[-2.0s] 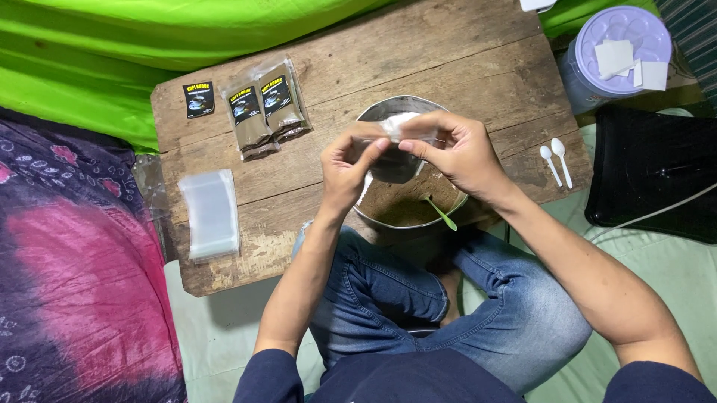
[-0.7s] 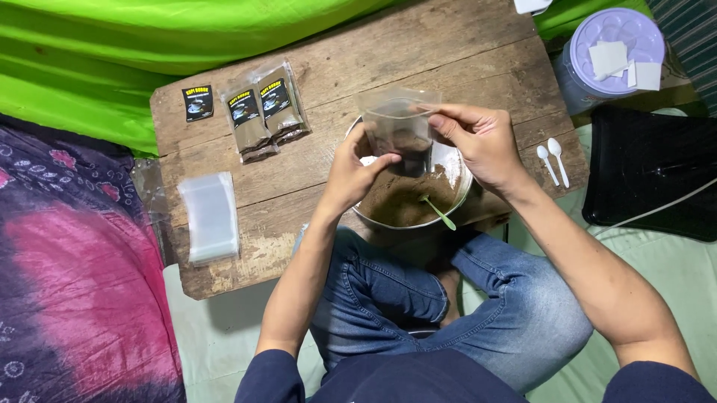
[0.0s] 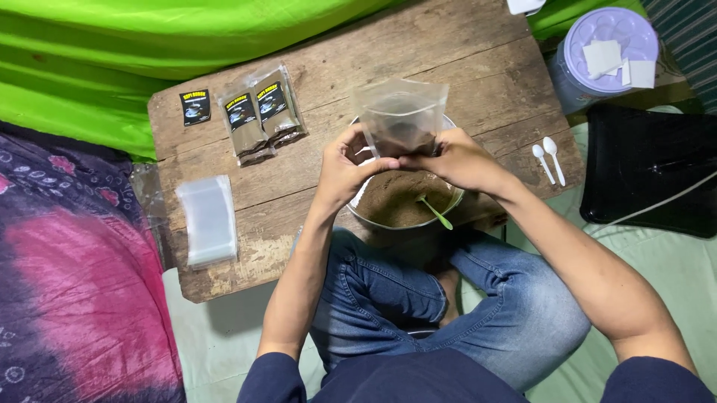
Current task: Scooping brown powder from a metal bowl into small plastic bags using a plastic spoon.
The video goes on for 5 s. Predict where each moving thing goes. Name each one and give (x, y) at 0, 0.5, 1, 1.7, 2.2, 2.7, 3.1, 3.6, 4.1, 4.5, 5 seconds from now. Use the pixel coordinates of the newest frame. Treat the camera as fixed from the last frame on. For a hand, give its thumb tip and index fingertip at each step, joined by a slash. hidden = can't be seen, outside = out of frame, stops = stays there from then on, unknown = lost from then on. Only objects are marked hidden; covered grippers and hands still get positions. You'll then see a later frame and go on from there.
clear plastic pouch with black label: (401, 123) (392, 115) (400, 99) (397, 189) (397, 169) (395, 143) (402, 136) (398, 136) (399, 142) (396, 156) (404, 147)
left hand: (401, 166)/(383, 127) (387, 151)/(372, 146) (394, 161)/(385, 144) (396, 171)/(388, 148) (391, 165)/(374, 123) (399, 169)/(391, 152) (393, 161)/(394, 152) (383, 151)/(391, 140) (376, 148)/(386, 150) (369, 149)/(378, 147) (401, 149)/(365, 103)
right hand: (401, 163)/(399, 153) (403, 176)/(400, 151) (402, 177)/(405, 135) (403, 179)/(391, 122) (401, 179)/(392, 136) (401, 171)/(402, 160) (406, 161)/(403, 144) (411, 147)/(408, 140) (414, 149)/(408, 143) (407, 152)/(403, 143) (421, 134)/(420, 128)

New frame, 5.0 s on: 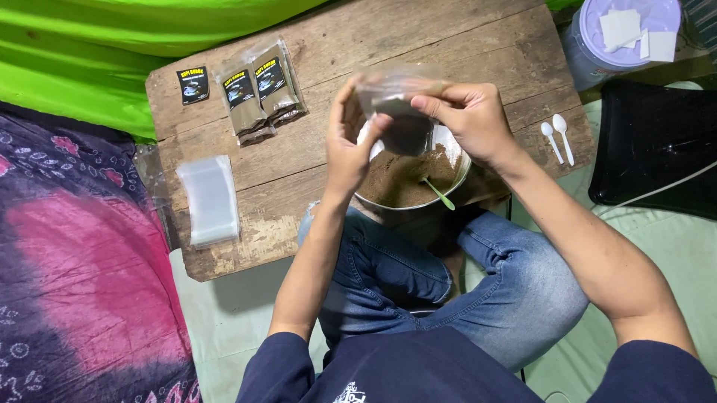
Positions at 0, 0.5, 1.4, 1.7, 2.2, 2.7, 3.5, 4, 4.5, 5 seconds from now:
clear plastic pouch with black label: (401, 114) (374, 113) (393, 136) (375, 125) (354, 105) (355, 111) (348, 111) (356, 107) (384, 122) (357, 111)
long green-handled spoon: (437, 191) (437, 191) (437, 191) (437, 191) (421, 190) (425, 156) (414, 148) (443, 95) (387, 106) (435, 76)
left hand: (397, 115)/(361, 69) (422, 131)/(362, 71) (418, 177)/(412, 113) (401, 145)/(388, 102) (388, 128)/(359, 86) (394, 147)/(358, 80) (394, 135)/(353, 79) (399, 136)/(357, 71) (415, 156)/(385, 85) (394, 138)/(360, 78)
right hand: (418, 100)/(417, 94) (398, 135)/(395, 91) (413, 134)/(404, 120) (421, 130)/(415, 93) (445, 201)/(427, 190) (434, 157)/(429, 147) (418, 153)/(412, 144) (471, 83)/(476, 61) (405, 112)/(404, 101) (470, 67)/(485, 47)

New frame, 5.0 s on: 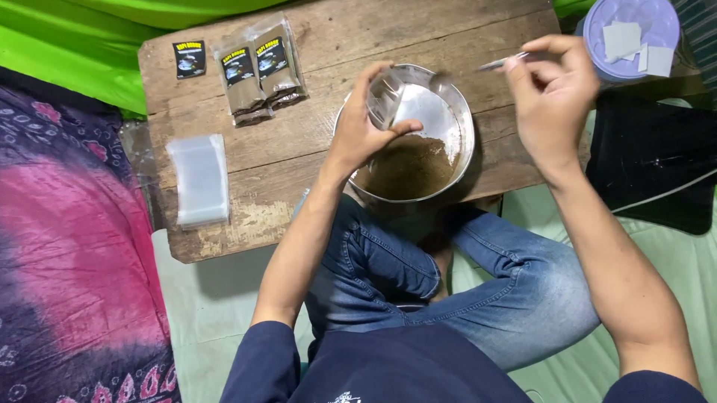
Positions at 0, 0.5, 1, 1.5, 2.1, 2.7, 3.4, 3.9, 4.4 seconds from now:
clear plastic pouch with black label: (384, 100) (378, 98) (380, 96) (398, 108) (388, 100) (373, 107) (387, 105) (378, 97) (372, 89)
long green-handled spoon: (479, 69) (439, 152) (450, 143) (496, 61) (502, 71) (455, 138) (431, 153) stops
left hand: (420, 132)/(390, 65) (420, 123)/(384, 59) (419, 115)/(380, 52) (434, 140)/(404, 67) (419, 105)/(397, 68) (410, 105)/(384, 72) (425, 110)/(401, 67) (414, 104)/(386, 59) (410, 97)/(375, 50)
right hand: (512, 64)/(533, 44) (441, 148)/(436, 140) (451, 138)/(446, 129) (526, 54)/(538, 32) (498, 73)/(503, 66) (464, 134)/(460, 127) (438, 160)/(434, 152) (435, 159)/(434, 154) (437, 152)/(430, 141)

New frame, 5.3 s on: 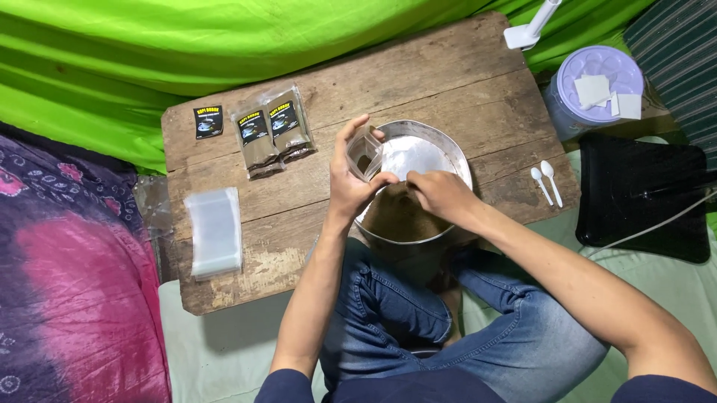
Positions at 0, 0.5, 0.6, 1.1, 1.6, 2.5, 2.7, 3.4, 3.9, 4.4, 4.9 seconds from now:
long green-handled spoon: (407, 187) (408, 200) (408, 196) (413, 210) (413, 216) (410, 214) (428, 198) (409, 207) (417, 205) (424, 201) (414, 206)
left hand: (405, 184)/(366, 117) (388, 190)/(370, 130) (387, 190)/(371, 130) (401, 179)/(377, 123) (402, 178)/(380, 123) (401, 180)/(381, 124) stops
right hand: (420, 191)/(408, 178) (422, 199)/(412, 190) (421, 195)/(412, 187) (423, 204)/(414, 194) (421, 209)/(416, 202) (420, 208)/(416, 204) (432, 193)/(428, 188) (421, 206)/(415, 197) (430, 199)/(425, 197) (435, 195)/(430, 193) (423, 201)/(421, 196)

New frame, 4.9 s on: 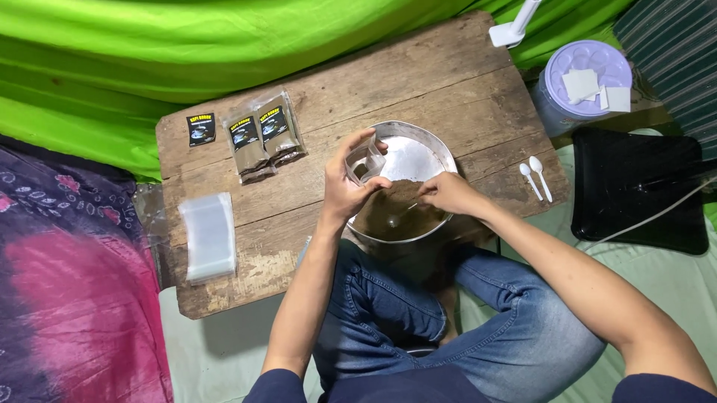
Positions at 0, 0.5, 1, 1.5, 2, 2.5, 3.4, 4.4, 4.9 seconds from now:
long green-handled spoon: (409, 208) (415, 203) (414, 204) (415, 201) (405, 197) (412, 198) (404, 193) (417, 191) (419, 188)
right hand: (417, 203)/(416, 198) (426, 198)/(425, 195) (427, 197)/(427, 200) (428, 194)/(432, 200) (421, 193)/(424, 198) (420, 192)/(422, 198) (420, 197)/(408, 189) (421, 184)/(416, 182) (423, 178)/(418, 173)

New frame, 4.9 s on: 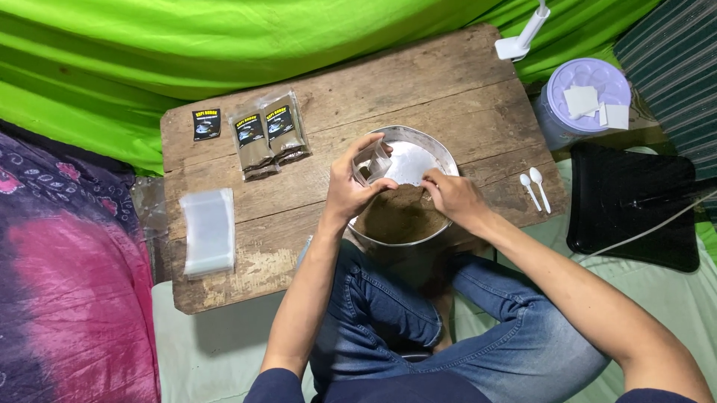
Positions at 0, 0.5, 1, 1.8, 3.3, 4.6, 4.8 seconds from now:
long green-handled spoon: (423, 193) (436, 176) (459, 132) (424, 195) (407, 212) stops
right hand: (428, 183)/(423, 177) (441, 166)/(441, 159) (478, 117)/(486, 107) (430, 188)/(427, 188) (427, 214)/(413, 211) (426, 214)/(403, 208) (426, 215)/(404, 212)

